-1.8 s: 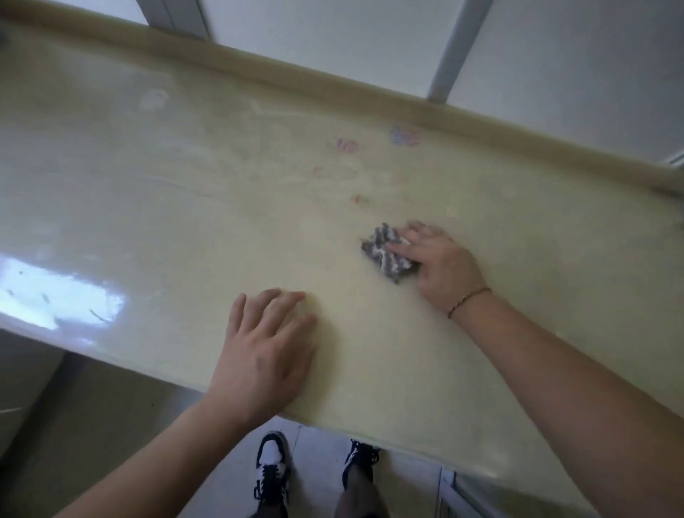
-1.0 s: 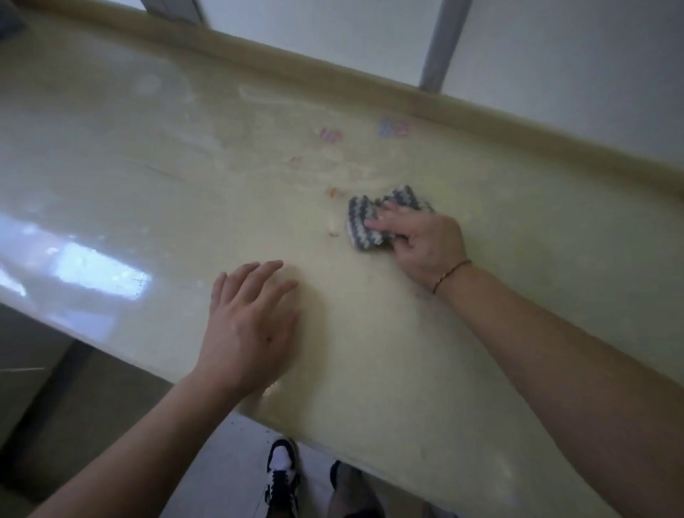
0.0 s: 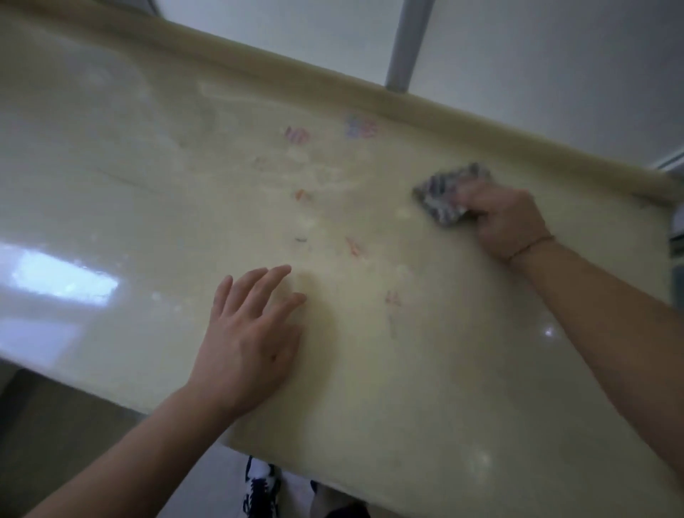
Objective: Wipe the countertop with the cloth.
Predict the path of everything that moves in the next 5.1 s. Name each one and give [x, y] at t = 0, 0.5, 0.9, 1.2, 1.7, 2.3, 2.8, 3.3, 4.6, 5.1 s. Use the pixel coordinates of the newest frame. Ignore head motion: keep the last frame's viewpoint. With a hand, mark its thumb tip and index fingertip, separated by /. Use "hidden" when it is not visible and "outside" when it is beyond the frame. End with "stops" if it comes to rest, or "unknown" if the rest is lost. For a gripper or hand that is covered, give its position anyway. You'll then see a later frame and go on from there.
gray and white striped cloth: [451, 194] [394, 328] [436, 464] [458, 358] [531, 174] [496, 391] outside [628, 256] [293, 398] [119, 314]
left hand: [295, 328]/[300, 301] [336, 338]/[339, 314] [357, 434]/[369, 411] [368, 428]/[382, 401] [461, 313]/[456, 288] [461, 368]/[478, 342] [480, 474]/[488, 449] [530, 387]/[531, 364] [256, 465]/[275, 395] [65, 381]/[79, 336]
right hand: [466, 200]/[452, 198] [412, 354]/[381, 332] [453, 481]/[421, 463] [487, 392]/[457, 350] [545, 197]/[529, 177] [502, 426]/[475, 387] outside [642, 278]/[629, 253] [254, 434]/[247, 408] [86, 366]/[66, 353]

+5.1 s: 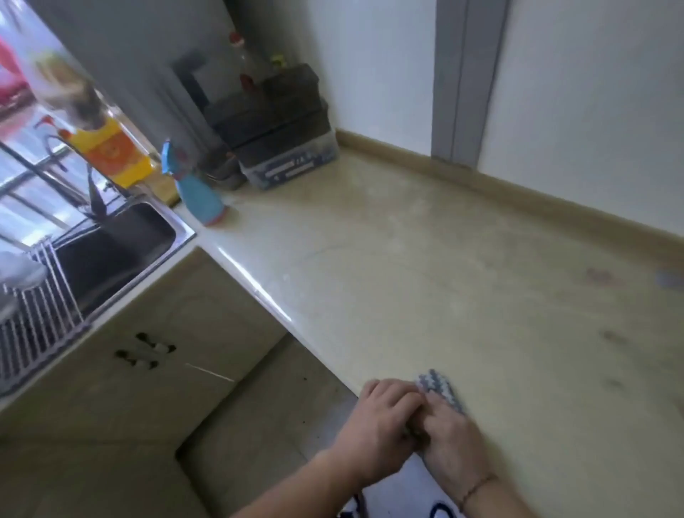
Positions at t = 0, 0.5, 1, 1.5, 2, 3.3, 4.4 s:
gray and white striped cloth: [436, 393] [305, 306] [226, 239] [147, 274] [76, 284] [31, 241] [47, 269]
metal faucet lever: [96, 198] [96, 198] [96, 198] [96, 198] [96, 198] [88, 193] [54, 189]
left hand: [411, 438]/[426, 406] [275, 322]/[285, 306] [198, 250]/[200, 236] [82, 252]/[85, 241] [36, 260]/[65, 263] [10, 241]/[36, 231] [51, 274]/[58, 257]
right hand: [408, 427]/[397, 411] [291, 323]/[283, 315] [220, 252]/[210, 244] [147, 279]/[134, 282] [83, 269]/[73, 272] [86, 186]/[83, 190] [61, 264]/[57, 258]

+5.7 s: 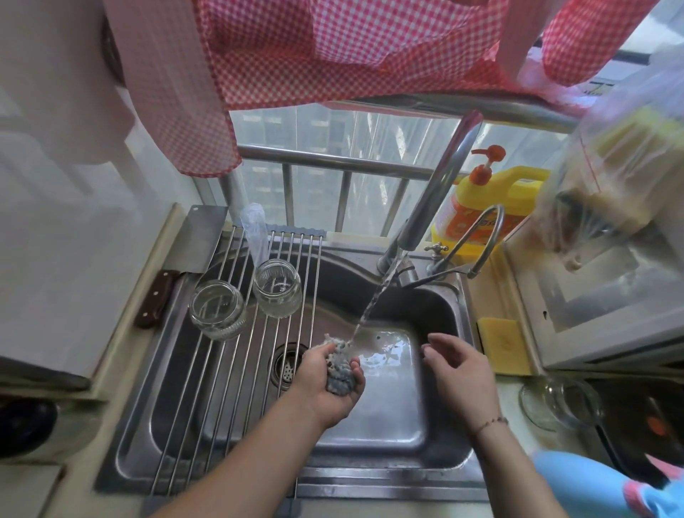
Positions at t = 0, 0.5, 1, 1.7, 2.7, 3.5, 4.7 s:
gray and white striped cloth: [340, 367] [351, 332] [356, 329] [357, 382] [380, 412] [395, 404] [426, 411]
left hand: [343, 342]/[360, 352] [347, 311]/[359, 311] [354, 308]/[376, 321] [360, 350]/[383, 383] [379, 400]/[367, 391] [390, 359]/[385, 398] [409, 403]/[410, 433]
right hand: [423, 351]/[423, 334] [452, 262]/[444, 271] [454, 255]/[444, 270] [382, 373]/[370, 352] [376, 372]/[379, 404] [406, 357]/[405, 401] [414, 389]/[418, 396]

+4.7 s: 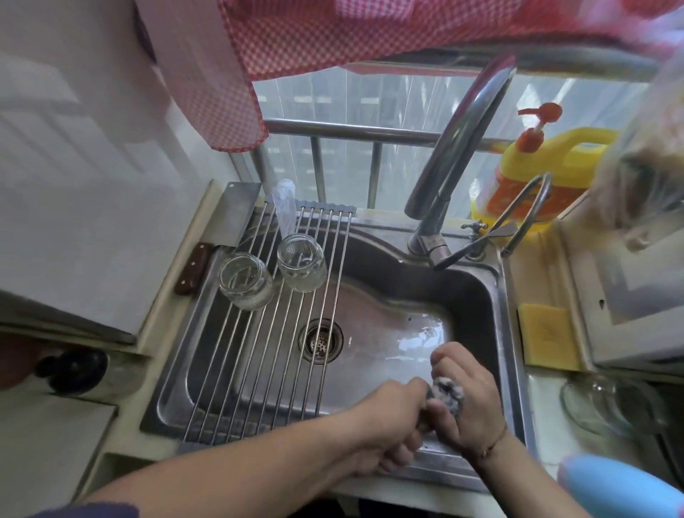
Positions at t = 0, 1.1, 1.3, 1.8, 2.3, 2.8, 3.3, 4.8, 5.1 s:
gray and white striped cloth: [440, 397] [366, 362] [348, 356] [321, 330] [306, 333] [274, 304] [305, 343] [329, 367] [284, 308]
left hand: [424, 388]/[419, 417] [353, 345]/[361, 350] [346, 334]/[349, 339] [292, 268]/[287, 287] [293, 287]/[305, 290] [252, 243]/[254, 251] [307, 314]/[301, 314] [246, 330]/[256, 329] [174, 326]/[190, 305]
right hand: [425, 372]/[434, 381] [408, 372]/[408, 370] [361, 357]/[376, 355] [436, 363]/[423, 359] [310, 299]/[319, 301] [316, 276]/[324, 288] [372, 230]/[368, 236] [429, 294]/[415, 297] [387, 334]/[380, 334]

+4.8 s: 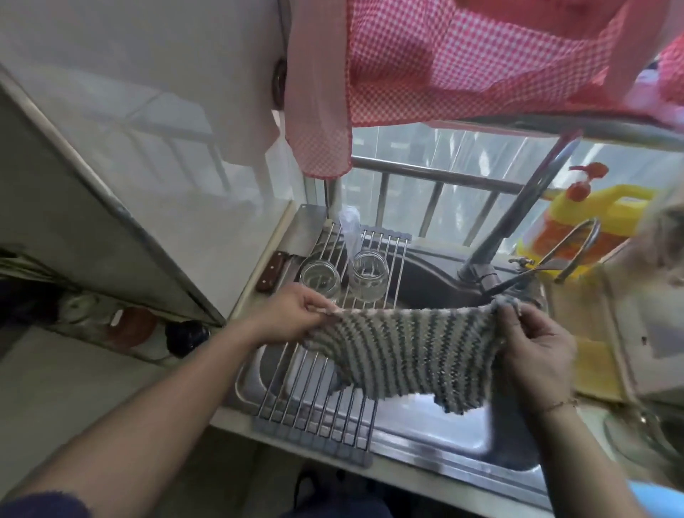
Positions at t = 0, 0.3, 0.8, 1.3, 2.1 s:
gray and white striped cloth: [411, 352] [380, 300] [325, 390] stops
left hand: [342, 317]/[346, 319] [290, 306]/[305, 290] [286, 350]/[285, 343] [285, 326]/[284, 324] [234, 441]/[237, 435]
right hand: [499, 300]/[490, 300] [463, 329]/[456, 330] [403, 395]/[403, 394] [390, 389]/[394, 380] [367, 480]/[373, 475]

